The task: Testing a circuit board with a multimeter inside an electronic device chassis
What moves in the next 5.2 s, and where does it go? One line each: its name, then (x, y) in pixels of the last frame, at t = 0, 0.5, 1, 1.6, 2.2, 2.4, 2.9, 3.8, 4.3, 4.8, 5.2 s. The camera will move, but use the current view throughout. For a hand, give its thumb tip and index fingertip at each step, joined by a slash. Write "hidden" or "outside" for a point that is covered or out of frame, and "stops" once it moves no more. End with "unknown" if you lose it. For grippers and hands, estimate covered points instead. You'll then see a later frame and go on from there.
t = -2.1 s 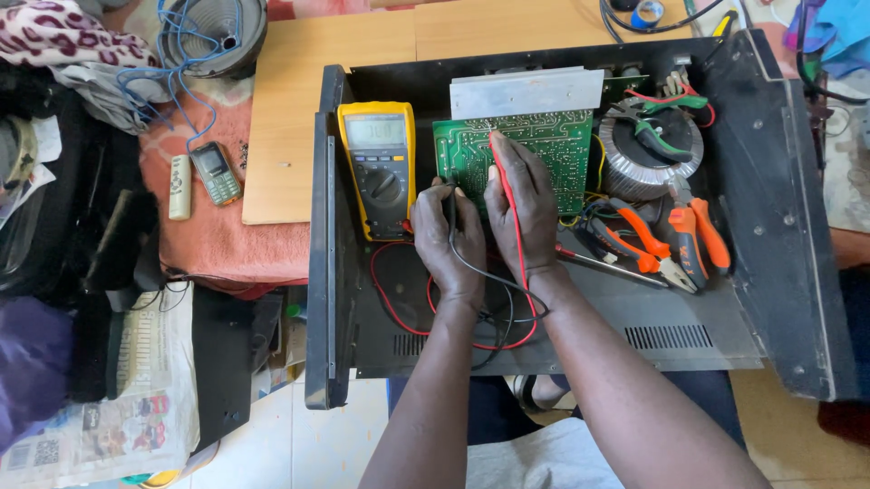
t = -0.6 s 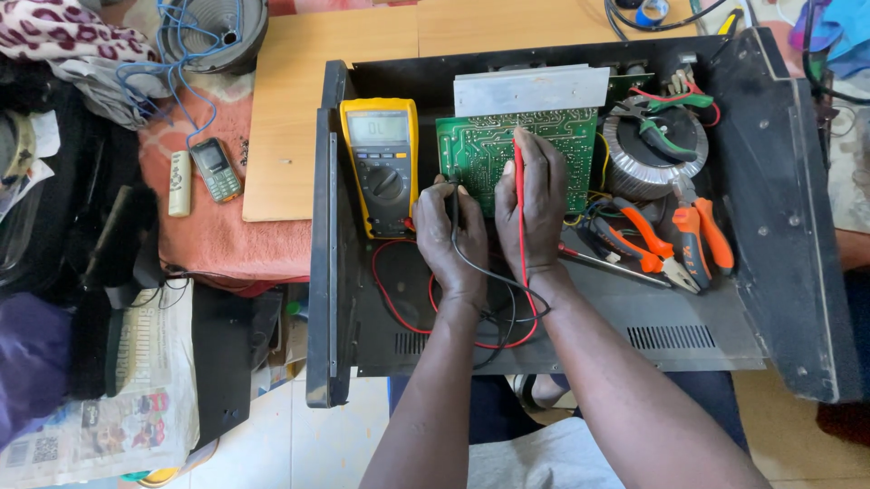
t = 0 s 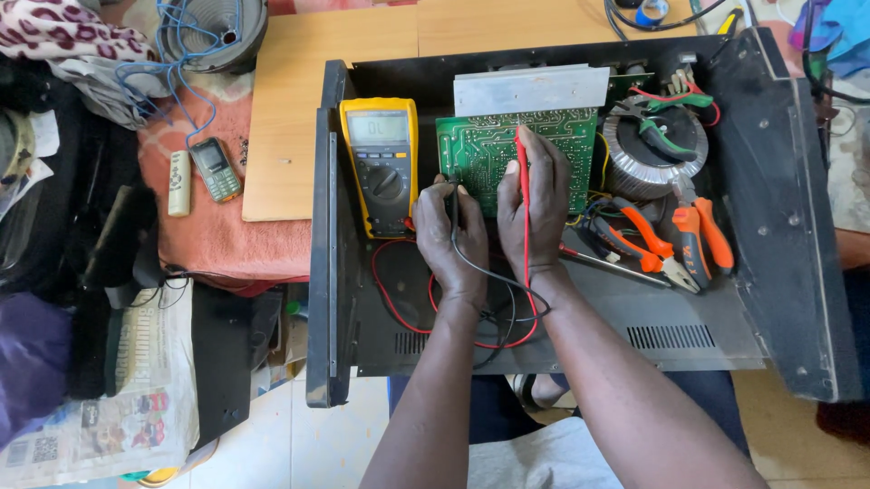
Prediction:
red multimeter probe: (522, 158) (521, 158) (523, 157) (511, 162) (509, 159) (509, 159) (494, 157) (491, 156) (492, 153) (481, 161) (481, 163)
right hand: (516, 159)/(520, 128) (518, 160)/(519, 130) (518, 159)/(520, 129) (506, 160)/(506, 132) (505, 159)/(505, 131) (503, 159)/(502, 132) (489, 163)/(488, 136) (486, 160)/(487, 133) (486, 159)/(488, 130) (473, 164)/(474, 135) (471, 164)/(472, 136)

